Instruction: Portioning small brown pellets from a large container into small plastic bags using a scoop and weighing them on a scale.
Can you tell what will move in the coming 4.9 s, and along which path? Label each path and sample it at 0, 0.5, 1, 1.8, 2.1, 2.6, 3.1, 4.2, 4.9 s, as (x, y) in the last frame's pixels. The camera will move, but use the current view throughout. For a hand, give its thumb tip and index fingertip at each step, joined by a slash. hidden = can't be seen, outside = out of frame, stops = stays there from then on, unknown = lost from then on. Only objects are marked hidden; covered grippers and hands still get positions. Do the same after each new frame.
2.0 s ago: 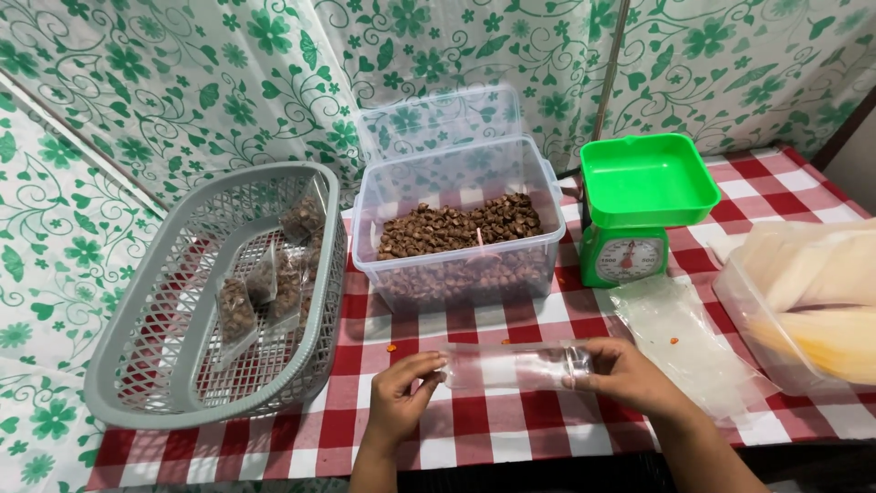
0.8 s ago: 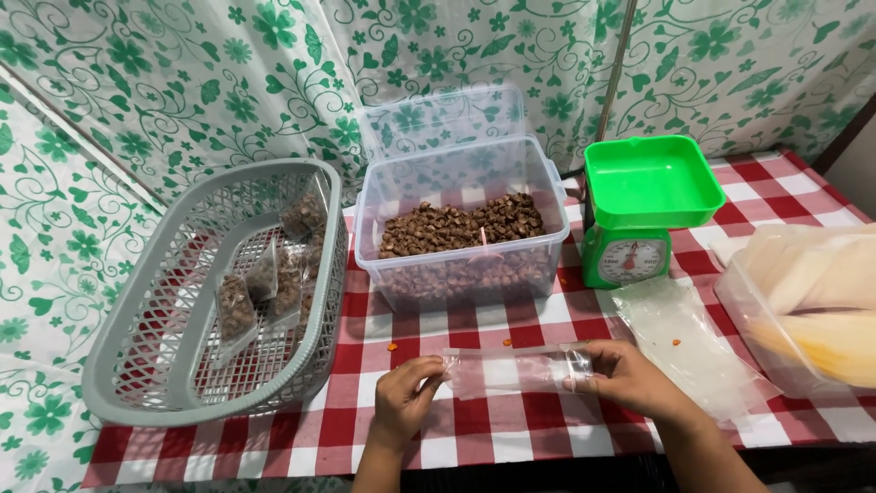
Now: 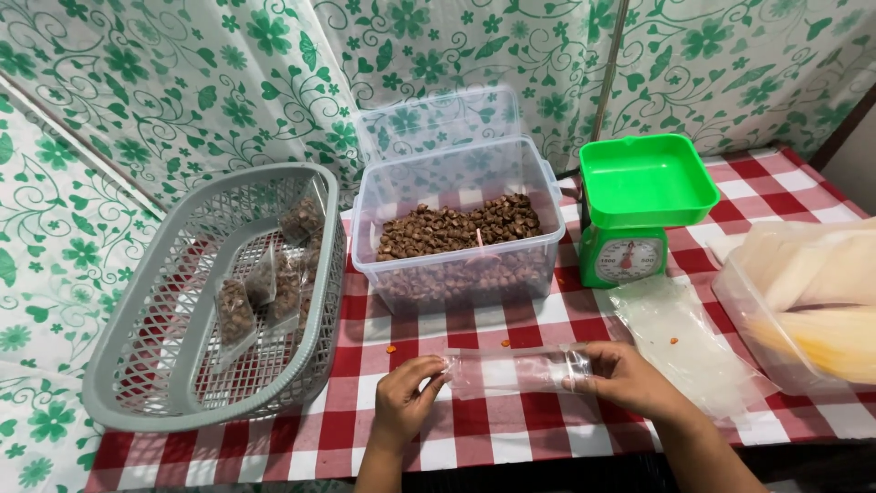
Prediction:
small clear plastic bag: (517, 371) (518, 373) (518, 373) (516, 372) (516, 373) (515, 374) (514, 373) (513, 373) (512, 354)
left hand: (449, 378)/(445, 365) (449, 382)/(445, 370) (448, 381)/(445, 371) (447, 382)/(444, 371) (448, 383)/(445, 372) (447, 383)/(444, 372) (448, 382)/(445, 373) (447, 382)/(445, 372) (413, 360)/(411, 346)
right hand: (567, 386)/(556, 364) (565, 387)/(554, 365) (565, 386)/(553, 366) (564, 384)/(553, 367) (564, 385)/(553, 369) (563, 386)/(550, 365) (563, 385)/(547, 363) (562, 385)/(549, 366) (556, 372)/(546, 340)

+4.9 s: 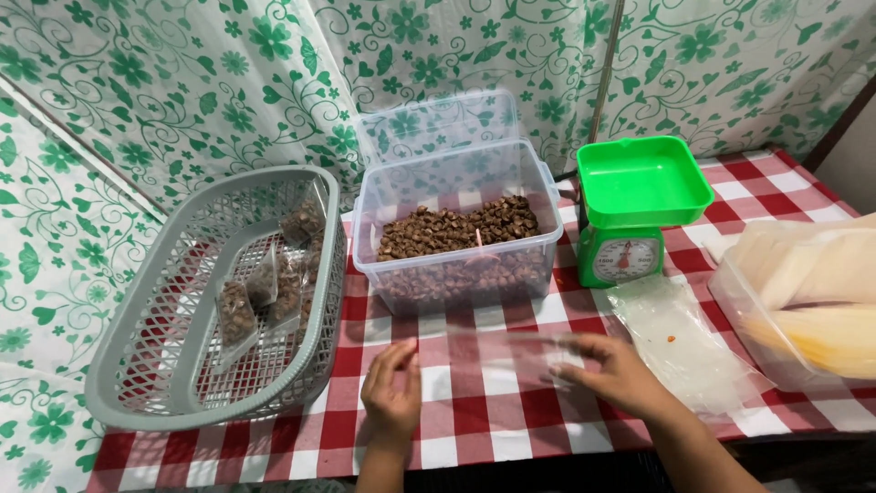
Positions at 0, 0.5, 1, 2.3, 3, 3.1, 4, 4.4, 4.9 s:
small clear plastic bag: (512, 353) (471, 324) (349, 200) (399, 215) stops
left hand: (414, 360)/(412, 346) (489, 324)/(461, 293) (399, 187)/(306, 153) (432, 220)/(374, 181) stops
right hand: (555, 371)/(545, 340) (492, 332)/(481, 323) (461, 228)/(459, 199) (454, 238)/(477, 254) stops

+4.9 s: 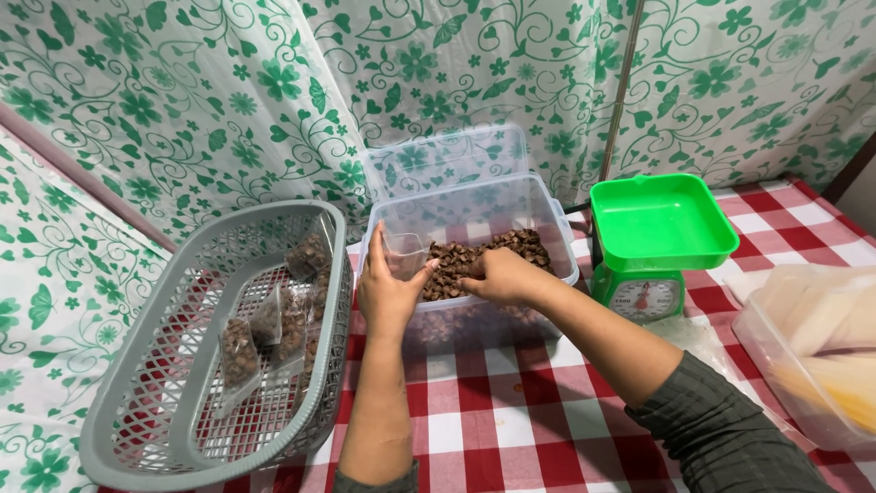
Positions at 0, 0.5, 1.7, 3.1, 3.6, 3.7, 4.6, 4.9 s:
right hand: (461, 284)/(487, 302) (460, 284)/(489, 300) (495, 291)/(488, 282) (483, 296)/(494, 274) (484, 294)/(495, 272) (483, 293)/(495, 271) (484, 295)/(494, 274) (484, 296)/(498, 279)

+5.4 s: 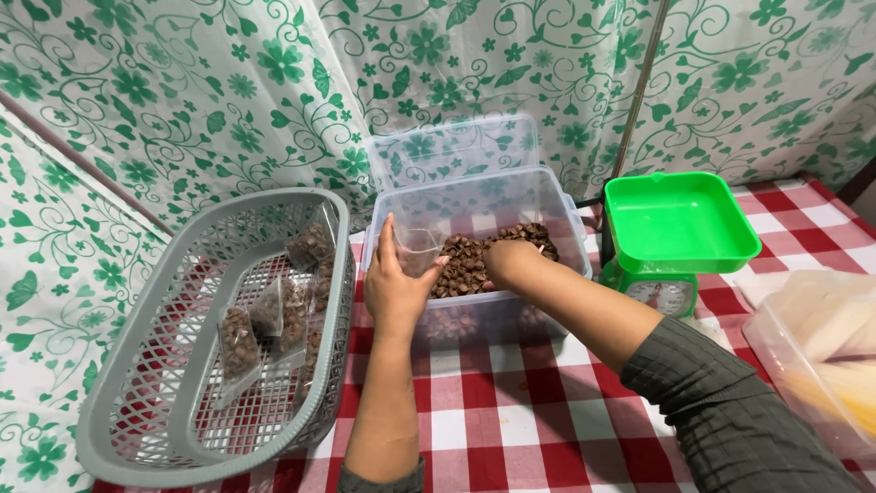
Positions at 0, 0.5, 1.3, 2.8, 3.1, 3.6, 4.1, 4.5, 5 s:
small clear plastic bag: (418, 255) (418, 254) (419, 254) (429, 247) (466, 240) (461, 230) (447, 245) (402, 257) (409, 249)
pink plastic scoop: (539, 249) (540, 250) hidden (519, 208) (522, 188) (493, 177) (469, 169) (474, 225) (478, 268)
left hand: (447, 264)/(390, 219) (447, 265)/(391, 219) (449, 263)/(393, 218) (459, 260)/(407, 205) (487, 270)/(456, 204) (491, 259)/(451, 202) (476, 251)/(434, 200) (439, 245)/(382, 209) (443, 246)/(388, 209)
right hand: (486, 287)/(503, 271) (486, 286)/(502, 270) (489, 288)/(499, 271) (549, 201)/(551, 209) (550, 168)/(558, 179) (531, 154)/(534, 161) (504, 131)/(502, 135) (489, 231)/(492, 232) (477, 279)/(491, 270)

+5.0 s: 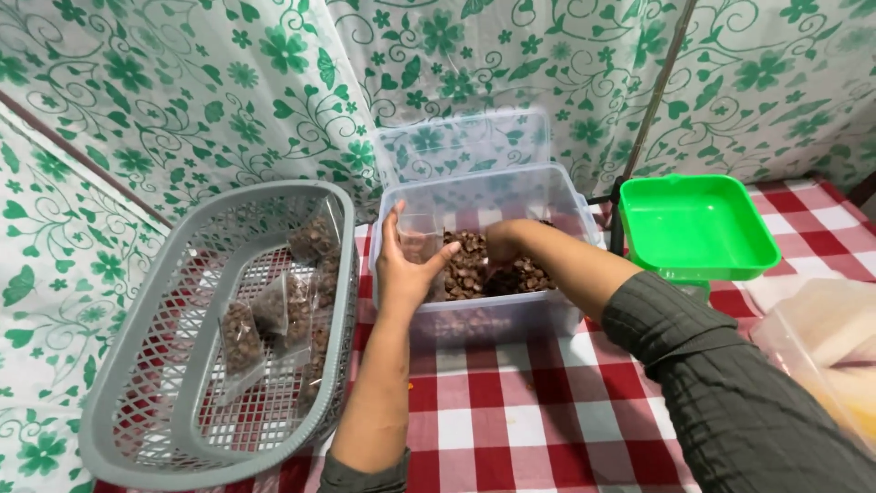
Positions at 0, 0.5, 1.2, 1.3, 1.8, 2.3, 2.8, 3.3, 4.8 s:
small clear plastic bag: (422, 246) (426, 250) (473, 248) (484, 243) (486, 225) (473, 240) (433, 238) (409, 242) (721, 199)
pink plastic scoop: (486, 263) (484, 253) (551, 184) (549, 186) (512, 184) (548, 99) (499, 203) hidden (511, 289)
left hand: (458, 245)/(400, 205) (461, 252)/(406, 208) (499, 275)/(462, 208) (508, 272)/(471, 205) (517, 258)/(471, 198) (510, 250)/(460, 197) (477, 241)/(425, 190) (465, 265)/(392, 175) (487, 417)/(438, 351)
right hand: (485, 274)/(499, 265) (512, 243)/(502, 235) (581, 168)/(589, 180) (564, 179)/(583, 183) (532, 141)/(534, 138) (511, 164)/(502, 171) (529, 185)/(532, 187) (463, 273)/(462, 255) (773, 171)/(787, 165)

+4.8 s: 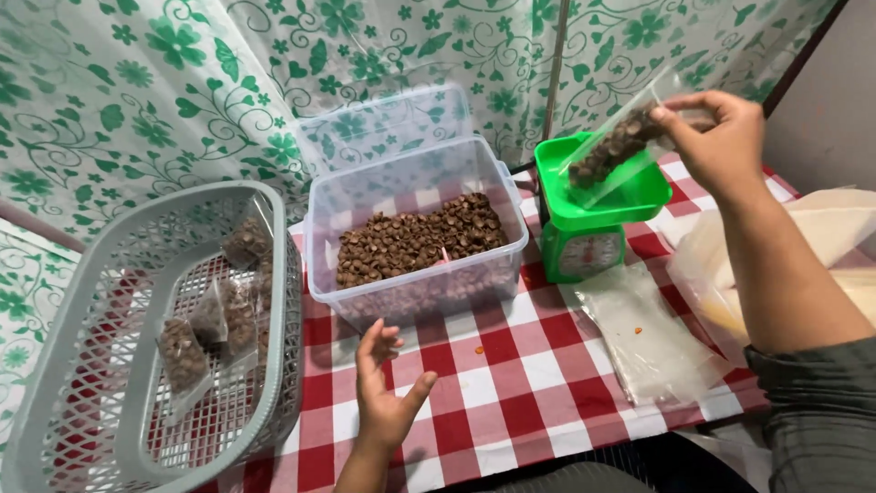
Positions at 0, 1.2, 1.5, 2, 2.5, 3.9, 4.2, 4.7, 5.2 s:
small clear plastic bag: (616, 144) (625, 148) (630, 66) (483, 384) (489, 384) (497, 374) (498, 379) stops
left hand: (430, 374)/(379, 322) (404, 399)/(370, 363) (394, 402)/(360, 368) (487, 422)/(452, 346) (488, 384)/(488, 370) (488, 371)/(490, 366) stops
right hand: (653, 112)/(664, 105) (673, 118)/(683, 122) outside (488, 386)/(492, 382) (495, 377)/(493, 345) (501, 370)/(504, 344) (503, 371)/(506, 353) (502, 376)/(508, 359) (502, 378)/(509, 362)

